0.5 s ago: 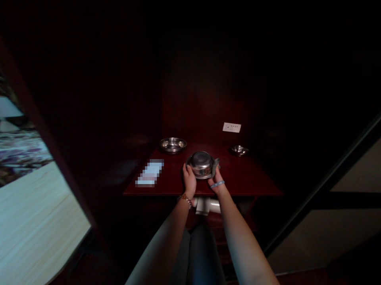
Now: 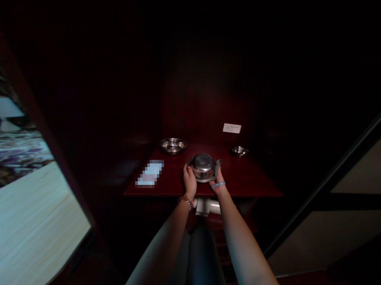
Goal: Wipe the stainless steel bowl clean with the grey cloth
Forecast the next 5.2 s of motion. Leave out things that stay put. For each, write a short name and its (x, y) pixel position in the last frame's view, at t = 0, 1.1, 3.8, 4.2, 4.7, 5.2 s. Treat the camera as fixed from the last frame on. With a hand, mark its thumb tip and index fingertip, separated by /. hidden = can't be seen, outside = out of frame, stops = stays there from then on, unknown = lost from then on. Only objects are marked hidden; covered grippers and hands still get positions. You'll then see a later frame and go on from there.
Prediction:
stainless steel bowl: (203, 168) (203, 170) (199, 172) (198, 171) (196, 171) (195, 171)
grey cloth: (217, 168) (217, 169) (213, 165) (206, 167) (206, 163) (200, 161)
right hand: (217, 164)/(208, 162) (218, 166)/(209, 164) (212, 166)/(214, 161) (205, 168)/(206, 160) (194, 174)/(191, 165) (188, 168)/(185, 165)

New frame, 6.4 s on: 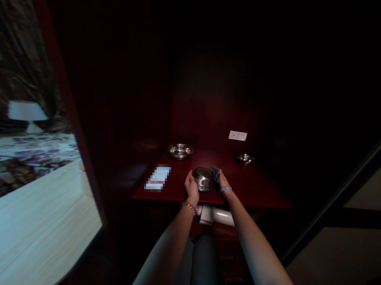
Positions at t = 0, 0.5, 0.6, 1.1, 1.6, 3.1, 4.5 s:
stainless steel bowl: (202, 179) (202, 175) (202, 174) (204, 174) (203, 173) (205, 174) (211, 164)
grey cloth: (215, 173) (223, 175) (221, 175) (220, 179) (220, 177) (216, 182) (221, 187)
left hand: (191, 175)/(192, 170) (188, 174)/(189, 168) (188, 173)/(189, 168) (191, 173)/(191, 167) (189, 173)/(190, 169) (191, 172)/(197, 169) (195, 157)/(198, 154)
right hand: (220, 169)/(214, 169) (230, 171)/(221, 167) (226, 172)/(219, 170) (223, 173)/(212, 174) (221, 176)/(217, 175) (215, 184)/(216, 179) (224, 178)/(219, 174)

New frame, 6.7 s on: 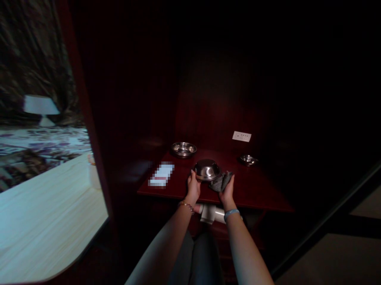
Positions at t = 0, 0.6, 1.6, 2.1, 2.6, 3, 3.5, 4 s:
grey cloth: hidden (227, 182) (223, 181) (216, 176) (216, 176) (218, 176) (217, 177) (221, 176)
left hand: (193, 169)/(198, 170) (198, 168)/(202, 167) (194, 169)/(198, 167) (191, 169)/(194, 166) (197, 169)/(199, 165) (206, 171)/(207, 170) (194, 170)/(198, 168) (201, 170)/(203, 167)

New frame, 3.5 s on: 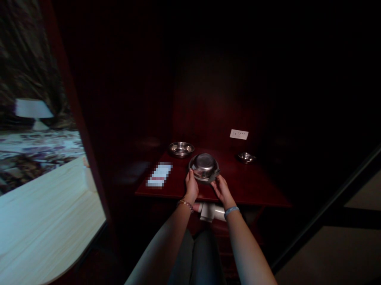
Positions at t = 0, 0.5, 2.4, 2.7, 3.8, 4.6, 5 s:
stainless steel bowl: (204, 167) (207, 166) (207, 172) (213, 165) (204, 169) (207, 170) (209, 165)
grey cloth: (215, 176) (219, 174) hidden (224, 175) (205, 181) (212, 182) (211, 179)
left hand: (191, 169)/(196, 168) (199, 169)/(201, 166) (191, 169)/(193, 167) (193, 170)/(195, 166) (194, 168)/(200, 167) (196, 167)/(204, 167) (207, 173)/(200, 166)

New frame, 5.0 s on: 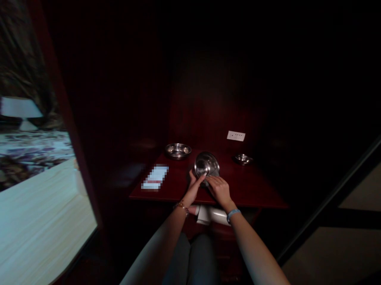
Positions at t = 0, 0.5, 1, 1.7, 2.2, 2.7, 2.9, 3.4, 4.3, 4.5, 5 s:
stainless steel bowl: (207, 167) (199, 164) (199, 164) (196, 164) (201, 167) (204, 167) (207, 167) (214, 168) (211, 168) (212, 167) (207, 168)
grey cloth: (208, 181) (203, 175) (205, 174) (204, 175) (209, 175) (209, 177) (211, 177) stops
left hand: (205, 176)/(198, 168) (196, 173)/(195, 169) (196, 172)/(194, 169) (193, 172)/(194, 170) (196, 174)/(195, 172) (201, 174)/(194, 168) (205, 175)/(201, 169) (205, 173)/(206, 174) (203, 173)/(202, 172) (209, 177)/(206, 172) (208, 176)/(205, 173)
right hand: (209, 186)/(205, 180) (201, 185)/(200, 176) (208, 174)/(209, 181) (206, 175)/(202, 178) (210, 173)/(209, 174) (210, 174)/(210, 172) (213, 173)/(212, 171) (215, 175)/(214, 172) (216, 174)/(214, 172) (216, 174)/(214, 172) (212, 173)/(214, 168)

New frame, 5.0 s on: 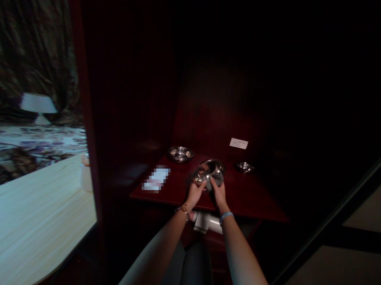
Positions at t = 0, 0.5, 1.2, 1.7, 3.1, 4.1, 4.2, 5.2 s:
right hand: (213, 179)/(215, 174) (211, 179)/(209, 179) (215, 178)/(213, 180) (212, 178)/(209, 181) stops

